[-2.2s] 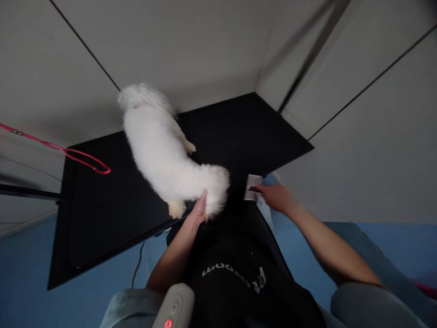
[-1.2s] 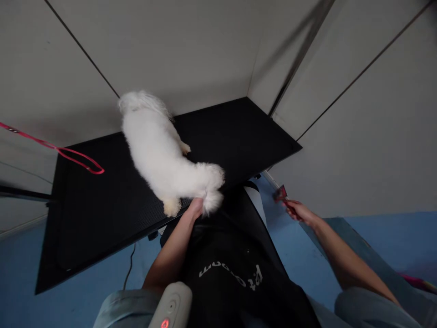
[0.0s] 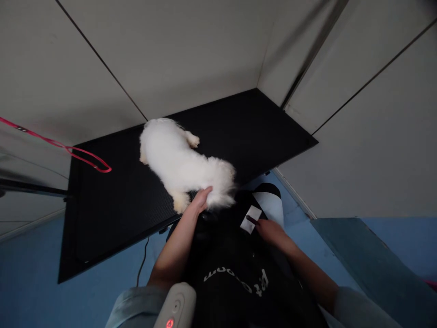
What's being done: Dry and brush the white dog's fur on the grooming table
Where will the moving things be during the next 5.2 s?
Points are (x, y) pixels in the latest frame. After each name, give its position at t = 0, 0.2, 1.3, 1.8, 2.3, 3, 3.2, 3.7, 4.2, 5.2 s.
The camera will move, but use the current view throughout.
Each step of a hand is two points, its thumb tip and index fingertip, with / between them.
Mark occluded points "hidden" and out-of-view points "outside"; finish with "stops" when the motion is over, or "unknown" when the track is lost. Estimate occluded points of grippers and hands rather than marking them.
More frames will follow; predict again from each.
red-handled slicker brush: (251, 220) (219, 194) (227, 192) (227, 204) (223, 197) (218, 184) (235, 152) (230, 156) (229, 172) (225, 183)
right hand: (247, 218)/(246, 219) (234, 205)/(232, 205) (240, 206)/(236, 205) (231, 219)/(230, 222) unknown

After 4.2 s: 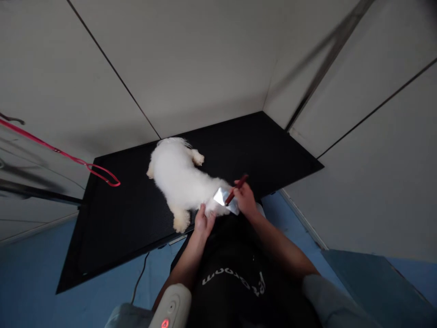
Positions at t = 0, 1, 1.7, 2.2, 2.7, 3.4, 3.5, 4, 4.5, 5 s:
red-handled slicker brush: (229, 198) (224, 208) (239, 188) (241, 192) (231, 196) (223, 208) (231, 196) (233, 194) (225, 202) (228, 212)
left hand: (205, 200)/(210, 197) (207, 203)/(210, 202) (211, 205)/(212, 205) (212, 207)/(212, 207) (212, 207)/(213, 208) (214, 209)/(216, 209) (214, 210)/(217, 209) (215, 210)/(217, 208) (215, 204)/(218, 205) (211, 202)/(216, 201)
right hand: (235, 191)/(235, 185) (229, 195)/(230, 189) (236, 188)/(239, 183) (238, 193)/(240, 188) (232, 191)/(234, 186) (230, 190)/(232, 185) (236, 186)/(238, 182) (235, 187)/(238, 183) (233, 192)/(236, 188) (244, 196)/(246, 192)

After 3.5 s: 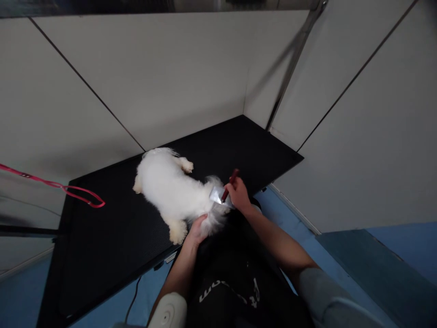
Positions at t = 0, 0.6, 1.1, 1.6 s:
red-handled slicker brush: (224, 195) (226, 193) (219, 203) (223, 211)
right hand: (227, 185)/(229, 181) (227, 186)/(229, 182) (226, 191)/(228, 187) (236, 194)/(238, 190)

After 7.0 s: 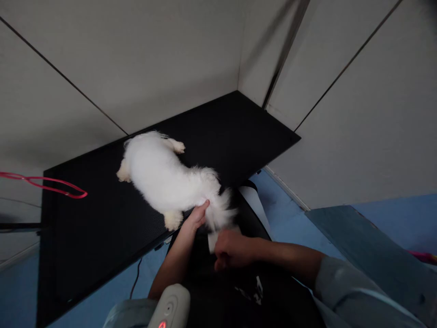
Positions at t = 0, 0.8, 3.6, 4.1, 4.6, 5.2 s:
red-handled slicker brush: (217, 242) (230, 236) (234, 154) stops
black hooked dematting comb: hidden hidden hidden (216, 174) (232, 209) (218, 194)
left hand: (210, 200)/(212, 200) (205, 199)/(207, 195) (202, 185)/(203, 190) (198, 188)/(201, 187) (206, 185)/(206, 188) (209, 184)/(207, 191)
right hand: (216, 280)/(224, 272) (227, 235)/(225, 233) (221, 171)/(219, 169) (220, 179)/(218, 181) (235, 212)/(235, 216) (223, 200)/(223, 203)

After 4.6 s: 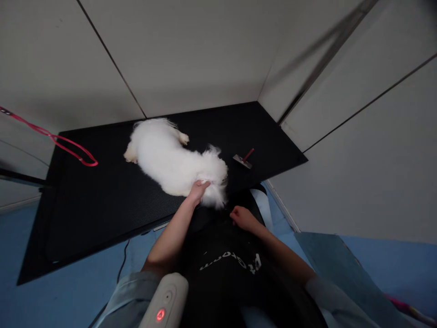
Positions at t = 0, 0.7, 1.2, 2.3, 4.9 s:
black hooked dematting comb: (230, 210) (221, 194) (223, 199) (224, 198) (229, 186)
right hand: (233, 214)/(232, 218) (224, 201)/(223, 203) (226, 203)/(226, 209) (228, 203)/(229, 208) (229, 195)/(228, 197)

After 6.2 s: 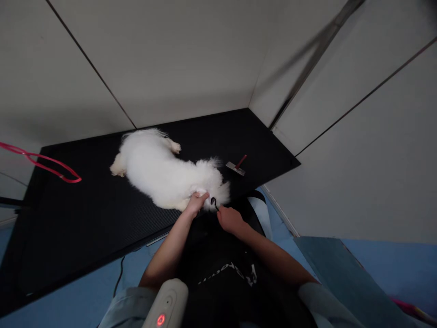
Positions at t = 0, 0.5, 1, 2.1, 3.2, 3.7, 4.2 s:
black hooked dematting comb: (215, 205) (220, 197) (215, 206) (204, 207) (210, 204) (214, 201) (207, 201)
fluffy white dog: (160, 173) (162, 172) hidden (160, 171) (150, 162) (154, 169) hidden
right hand: (219, 212)/(220, 216) (223, 208)/(223, 212) (219, 213)/(220, 217) (210, 212)/(212, 216) (217, 210)/(219, 215) (219, 205)/(219, 208) (216, 201)/(216, 203)

